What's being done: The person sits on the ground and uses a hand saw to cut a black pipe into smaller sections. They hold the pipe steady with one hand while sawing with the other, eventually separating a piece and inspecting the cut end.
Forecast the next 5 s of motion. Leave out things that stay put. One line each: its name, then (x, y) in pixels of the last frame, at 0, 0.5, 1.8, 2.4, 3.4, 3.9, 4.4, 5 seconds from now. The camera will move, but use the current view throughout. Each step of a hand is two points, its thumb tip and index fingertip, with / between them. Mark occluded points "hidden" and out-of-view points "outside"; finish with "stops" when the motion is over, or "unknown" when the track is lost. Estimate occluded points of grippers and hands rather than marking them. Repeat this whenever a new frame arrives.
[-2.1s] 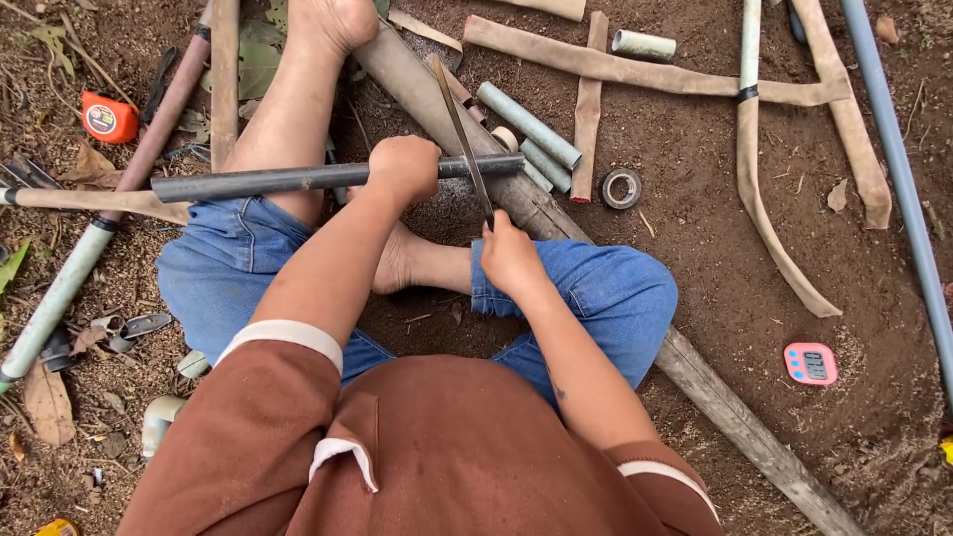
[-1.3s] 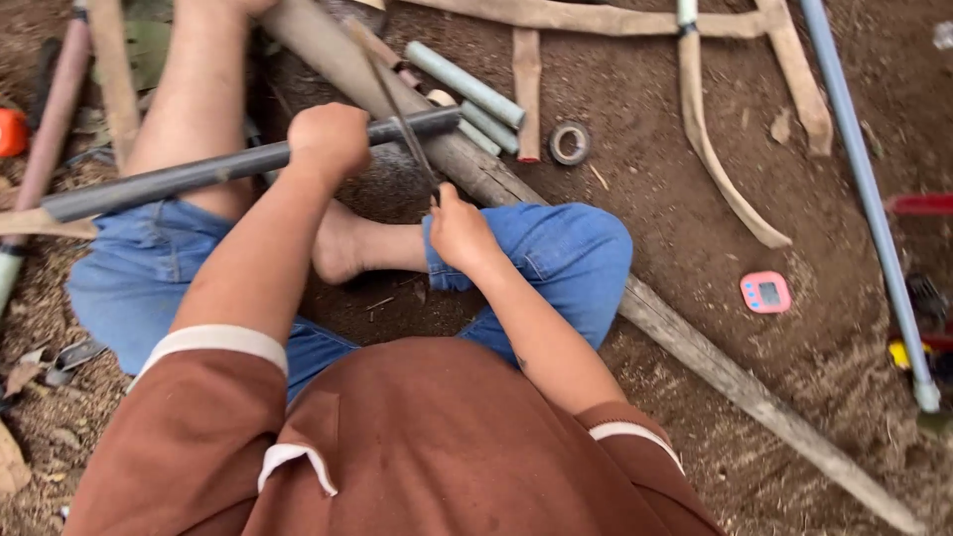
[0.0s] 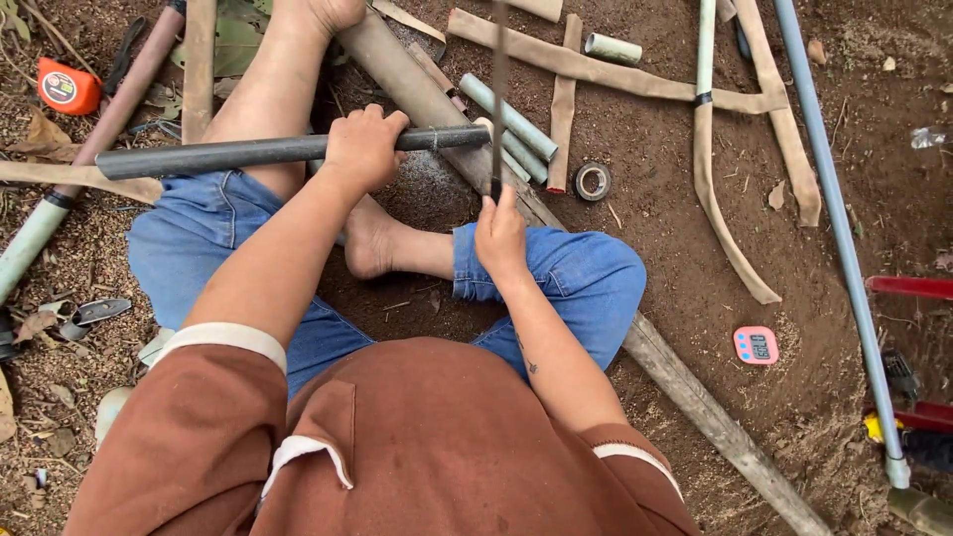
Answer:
hand saw with black handle: (499, 113) (465, 129) (467, 138) (480, 127) (442, 138) (444, 143) (443, 140) (441, 131)
left hand: (401, 155)/(396, 125) (392, 143)/(389, 132) (391, 148)/(388, 138) (388, 145)/(387, 135) (412, 161)/(390, 146) stops
right hand: (494, 200)/(492, 184) (482, 208)/(480, 202) (478, 220)/(481, 209) (482, 206)/(483, 190) (464, 226)/(463, 176) (468, 233)/(468, 185) (466, 227)/(467, 182) (465, 212)/(463, 168)

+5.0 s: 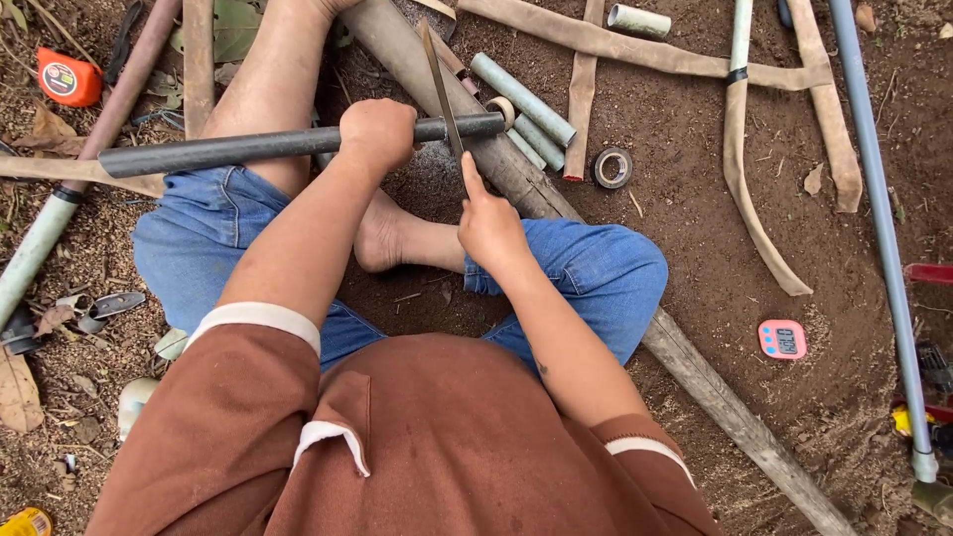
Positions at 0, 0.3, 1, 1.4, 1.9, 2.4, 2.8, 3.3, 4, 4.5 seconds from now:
black pipe: (304, 141) (300, 142) (302, 144) (302, 144) (300, 147) (304, 146) (301, 142) (318, 140) (330, 131) (336, 127)
hand saw with black handle: (448, 116) (442, 107) (452, 141) (445, 118) (442, 117) (444, 116) (446, 117) (457, 133) (458, 127) (453, 106)
left hand: (401, 150)/(397, 138) (396, 150)/(395, 141) (392, 138)/(394, 143) (389, 140)/(394, 145) (393, 139)/(393, 148) (393, 140)/(395, 147) (392, 136)/(394, 143) (401, 132)/(402, 144) (402, 128)/(401, 129) (402, 111)/(405, 122)
right hand: (474, 201)/(472, 154) (471, 190)/(467, 145) (478, 228)/(477, 181) (469, 203)/(468, 154) (467, 196)/(464, 149) (470, 194)/(467, 147) (469, 194)/(468, 148) (479, 213)/(480, 167) (477, 198)/(486, 162) (471, 178)/(478, 144)

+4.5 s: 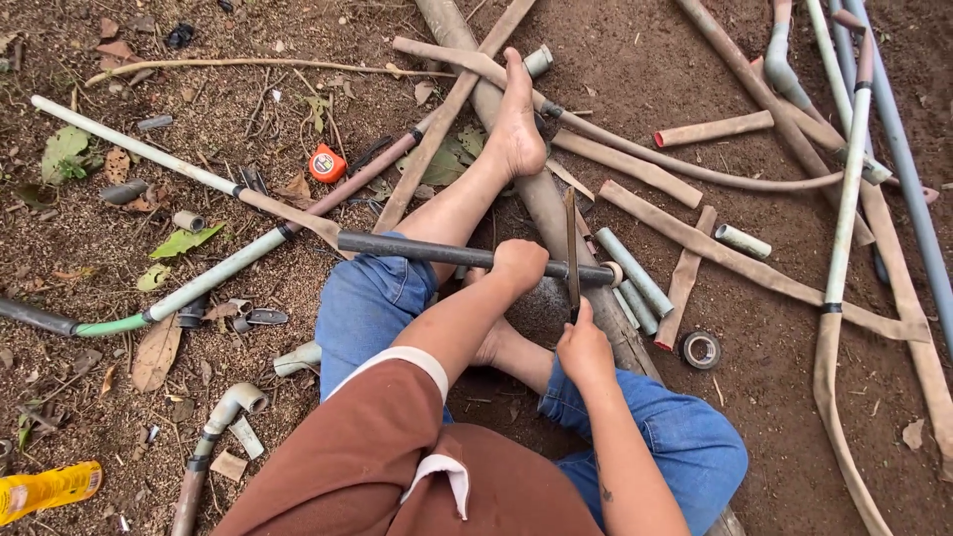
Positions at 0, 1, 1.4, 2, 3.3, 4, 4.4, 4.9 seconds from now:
black pipe: (476, 258) (475, 262) (476, 260) (475, 261) (452, 262) stops
hand saw with black handle: (573, 266) (572, 283) (575, 288) (574, 290) (566, 298) stops
right hand: (574, 324)/(585, 300) (577, 344)/(586, 329) (581, 355)/(592, 343) (571, 354)/(580, 348) (568, 365)/(563, 360) (562, 364)/(555, 354) stops

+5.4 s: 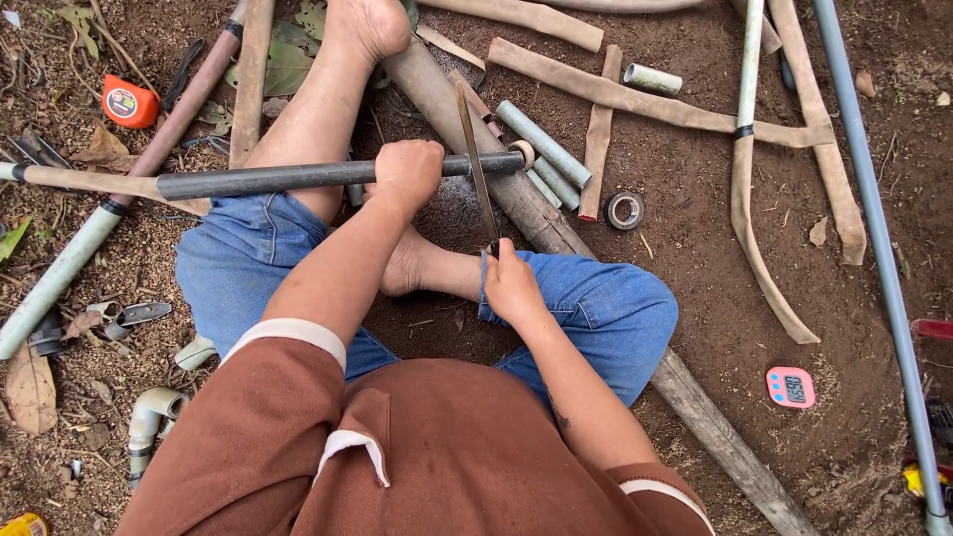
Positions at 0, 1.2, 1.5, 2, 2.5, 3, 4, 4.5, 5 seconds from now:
hand saw with black handle: (479, 182) (476, 167) (470, 145) (467, 198) (490, 191) stops
left hand: (426, 156)/(426, 165) (426, 159)/(426, 168) (425, 159)/(426, 167) (432, 167)/(432, 176) (453, 195)/(431, 175) (471, 181)/(426, 178) (463, 174)/(432, 171) (454, 198)/(436, 164) (458, 189)/(433, 175)
right hand: (492, 260)/(490, 255) (488, 242)/(490, 237) (488, 216)/(489, 208) (478, 273)/(474, 266) (486, 267)/(487, 254) (485, 270)/(488, 251) (489, 272)/(495, 240) (490, 273)/(502, 227) (488, 274)/(499, 225)

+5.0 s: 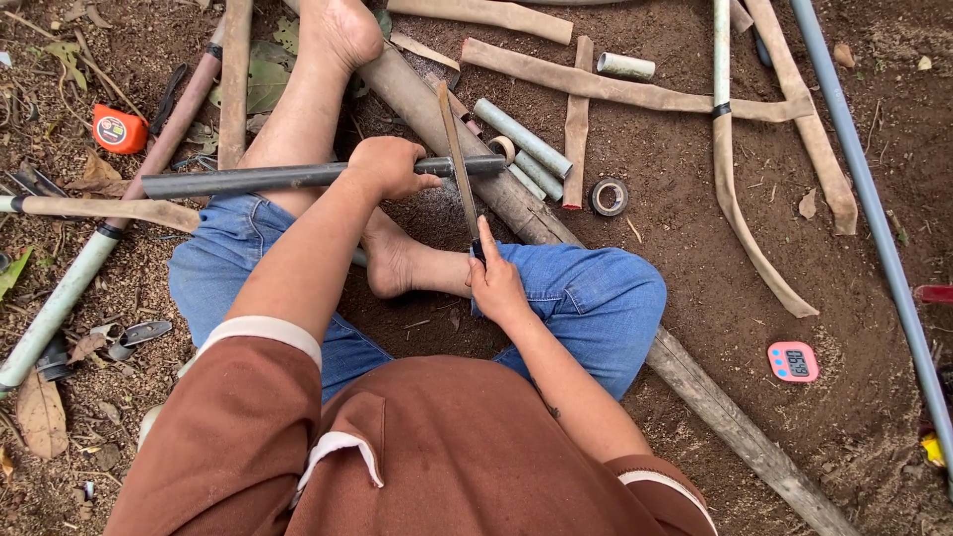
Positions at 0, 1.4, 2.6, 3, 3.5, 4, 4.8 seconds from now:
hand saw with black handle: (463, 180) (450, 169) (456, 176) (453, 167) (451, 166) (446, 129) (456, 161)
left hand: (437, 184)/(413, 173) (392, 179)/(389, 178) (399, 173)/(395, 175) (395, 173)/(396, 181) (395, 172)/(392, 176) (407, 177)/(405, 182) (403, 170)/(403, 178)
right hand: (473, 264)/(479, 215) (473, 247)/(473, 200) (479, 247)/(485, 228) (477, 238)/(484, 221) (475, 232)/(482, 213) (464, 192)/(471, 177) (478, 233)/(488, 216)

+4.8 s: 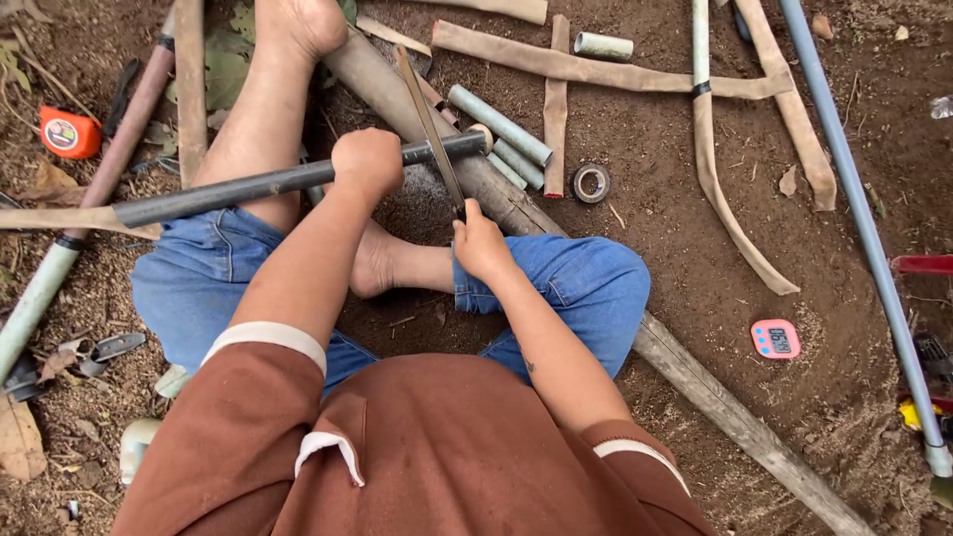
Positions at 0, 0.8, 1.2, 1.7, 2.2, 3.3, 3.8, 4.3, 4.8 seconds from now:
hand saw with black handle: (436, 147) (457, 160) (461, 169) (441, 157) (443, 154) (434, 154) (428, 123) stops
left hand: (382, 158)/(382, 167) (419, 160)/(400, 152) (405, 182)/(397, 160) (405, 179)/(388, 177) (398, 164)/(395, 163) (386, 162)/(382, 165) (396, 174)/(392, 175) stops
right hand: (462, 221)/(471, 203) (462, 230)/(471, 205) (476, 247)/(473, 226) (466, 229)/(468, 208) (464, 228)/(470, 212) (462, 228)/(468, 209) (455, 200)/(458, 178) stops

